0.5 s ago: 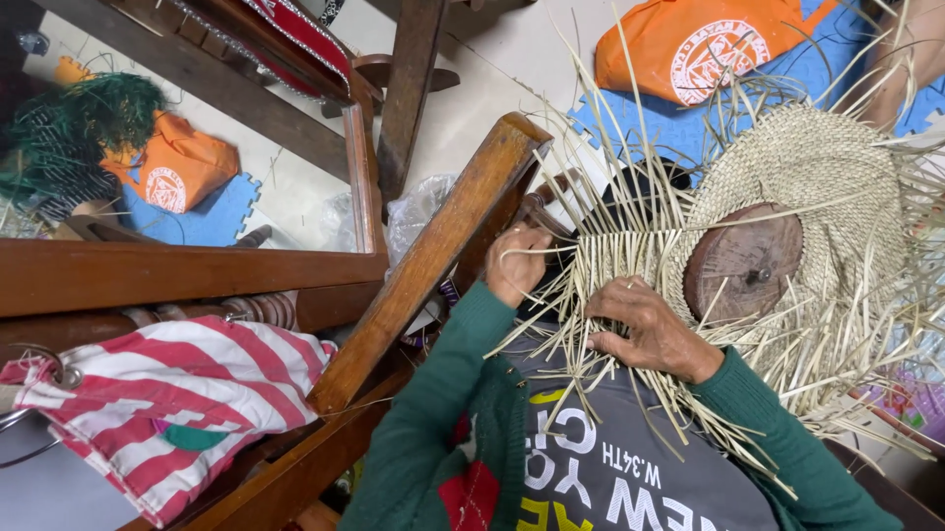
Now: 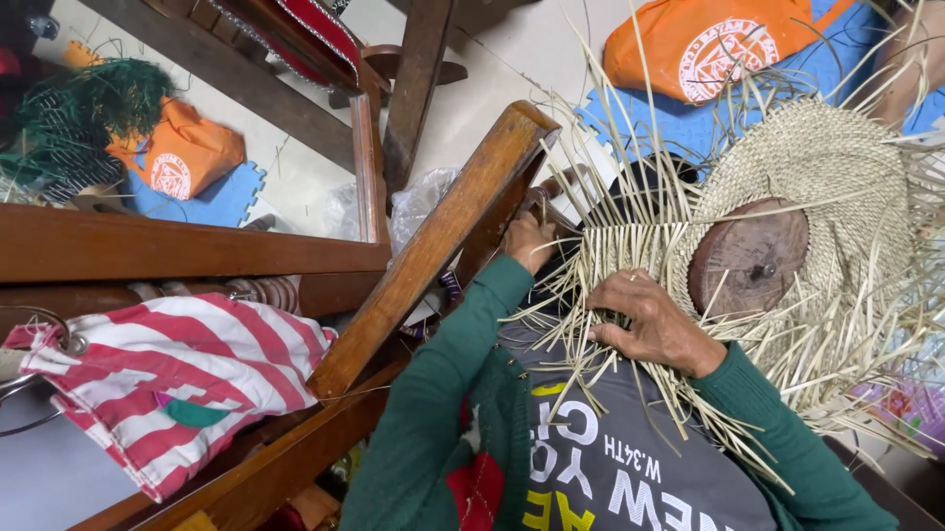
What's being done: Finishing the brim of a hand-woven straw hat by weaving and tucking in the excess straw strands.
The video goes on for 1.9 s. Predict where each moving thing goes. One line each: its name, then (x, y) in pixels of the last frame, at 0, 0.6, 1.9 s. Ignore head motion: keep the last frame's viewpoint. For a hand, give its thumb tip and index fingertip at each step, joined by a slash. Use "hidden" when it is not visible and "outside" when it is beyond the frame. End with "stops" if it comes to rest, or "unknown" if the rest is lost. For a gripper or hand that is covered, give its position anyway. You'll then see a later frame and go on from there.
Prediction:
woven straw hat on wooden form: (765, 248) (746, 245) (727, 253)
left hand: (552, 229)/(537, 227) (502, 244)/(498, 262) (488, 305)/(487, 294)
right hand: (587, 330)/(581, 306) (588, 300)/(579, 282) outside

